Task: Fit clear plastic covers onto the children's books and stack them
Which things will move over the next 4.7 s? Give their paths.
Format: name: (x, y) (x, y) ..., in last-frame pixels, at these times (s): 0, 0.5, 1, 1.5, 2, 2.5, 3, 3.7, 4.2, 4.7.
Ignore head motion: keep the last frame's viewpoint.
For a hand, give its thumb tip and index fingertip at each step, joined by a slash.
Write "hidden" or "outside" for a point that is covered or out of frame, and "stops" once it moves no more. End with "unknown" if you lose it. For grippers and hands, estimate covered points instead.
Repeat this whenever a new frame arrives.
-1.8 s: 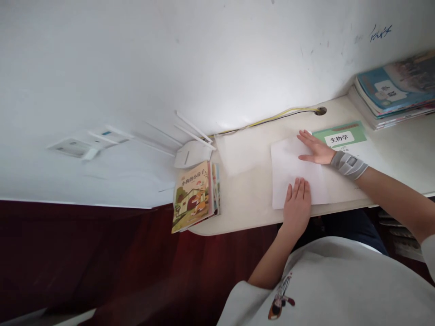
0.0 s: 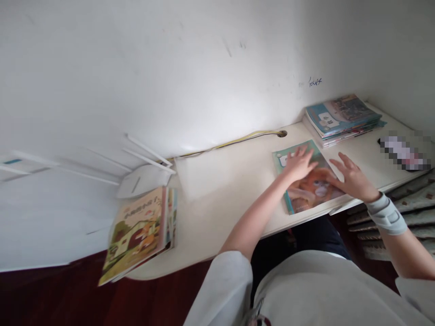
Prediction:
green biology textbook with monkeys: (309, 177) (300, 191) (299, 197) (289, 186) (287, 180) (286, 184) (282, 186) (283, 187) (288, 185) (286, 182)
left hand: (315, 164)/(312, 150) (269, 178)/(260, 181) (275, 163)/(270, 167) (250, 165)/(251, 167) (280, 184)/(275, 169) (291, 197)/(278, 178) (274, 193)/(269, 179) (276, 178)/(269, 167) (249, 179)/(241, 175) (243, 169)/(236, 164)
right hand: (330, 175)/(331, 160) (333, 178)/(337, 169) (333, 173)/(342, 179) (308, 156)/(308, 156) (300, 150)/(302, 148) (301, 149)/(300, 147) (291, 192)/(286, 175) (282, 176)/(282, 163) (301, 159)/(308, 150) (303, 146)/(304, 145)

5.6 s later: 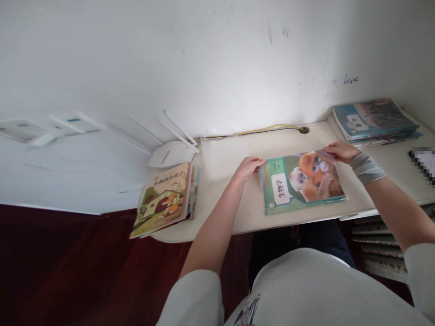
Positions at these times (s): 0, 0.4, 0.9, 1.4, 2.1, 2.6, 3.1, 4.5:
left hand: (268, 160)/(264, 166) (276, 160)/(279, 157) (297, 155)/(292, 161) (294, 157)/(291, 163) (274, 159)/(273, 158) (303, 169)/(296, 158) (303, 168)/(296, 157) (277, 168)/(269, 159)
right hand: (320, 149)/(328, 155) (320, 153)/(329, 159) (315, 149)/(314, 149) (301, 157)/(304, 160) (301, 159)/(307, 161) (301, 158)/(310, 160) unknown

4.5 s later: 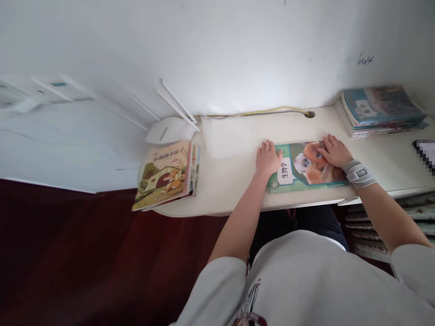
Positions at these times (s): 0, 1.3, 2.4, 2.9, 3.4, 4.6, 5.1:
green biology textbook with monkeys: (307, 166) (296, 167) (363, 112) (369, 109) (377, 106) stops
clear plastic book cover: (226, 137) (226, 137) (226, 137) (226, 137) (232, 145) (294, 155) (294, 154)
left hand: (280, 151)/(271, 142) (278, 184)/(275, 171) (353, 120)/(346, 118) (331, 117)/(326, 114) (248, 152)/(237, 147) (251, 173)/(239, 159) (303, 159)/(297, 144)
right hand: (318, 150)/(324, 138) (321, 150)/(327, 141) (388, 97)/(387, 98) unknown

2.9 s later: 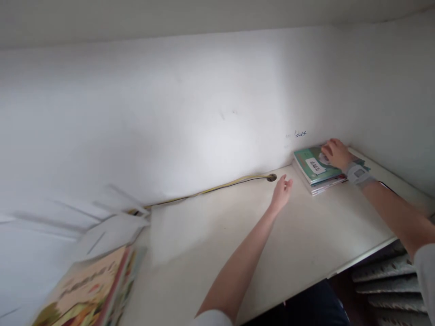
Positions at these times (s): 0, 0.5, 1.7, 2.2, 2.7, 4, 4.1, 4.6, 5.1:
yellow picture book with a little house: (82, 292) (82, 292) (82, 292) (82, 292) (82, 292) (67, 293) (118, 233) (232, 235) (240, 237)
clear plastic book cover: (178, 229) (190, 239) (261, 232) (259, 233) (254, 234) (250, 236) stops
left hand: (289, 182)/(287, 177) (209, 242)/(196, 239) (199, 290)/(184, 271) (270, 237)/(264, 215) (266, 236)/(261, 215) (57, 302)/(46, 322) (47, 268)/(60, 264) (203, 237)/(210, 233) (209, 244)/(209, 237)

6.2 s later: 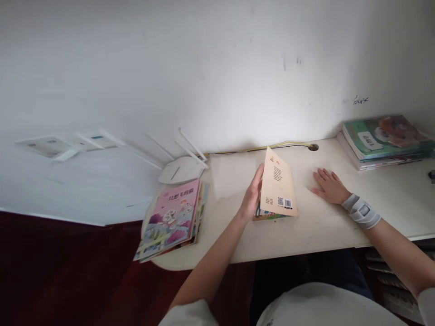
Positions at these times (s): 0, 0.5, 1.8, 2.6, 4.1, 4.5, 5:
yellow picture book with a little house: (277, 187) (286, 188) (286, 195) (285, 195) (288, 197) (288, 197) (292, 194)
clear plastic book cover: (302, 189) (319, 178) (324, 185) (322, 185) (325, 189) stops
left hand: (251, 185)/(263, 164) (309, 209)/(324, 195) (311, 214)/(323, 210) (320, 197)/(321, 187) (313, 170)/(314, 165) (309, 200)/(298, 178) (283, 190)/(275, 175)
right hand: (312, 189)/(315, 174) (330, 191)/(328, 177) (327, 191)/(329, 181) (325, 177)/(324, 167) (323, 174)/(322, 166) (323, 173)/(322, 166) (319, 179)/(323, 168)

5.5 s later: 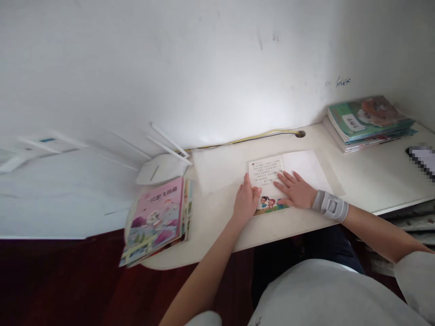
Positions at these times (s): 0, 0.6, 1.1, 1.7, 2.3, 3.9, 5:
yellow picture book with a little house: (282, 182) (284, 181) (286, 181) (277, 182) (313, 174) (313, 174) (310, 176)
clear plastic book cover: (316, 174) (318, 173) (314, 173) (310, 175) (310, 175) (282, 184) (272, 187)
left hand: (258, 187)/(247, 174) (258, 188)/(256, 181) (260, 187)/(260, 181) (244, 171)/(255, 174) (307, 179)/(307, 168) (298, 199)/(296, 182) (283, 209)/(266, 187)

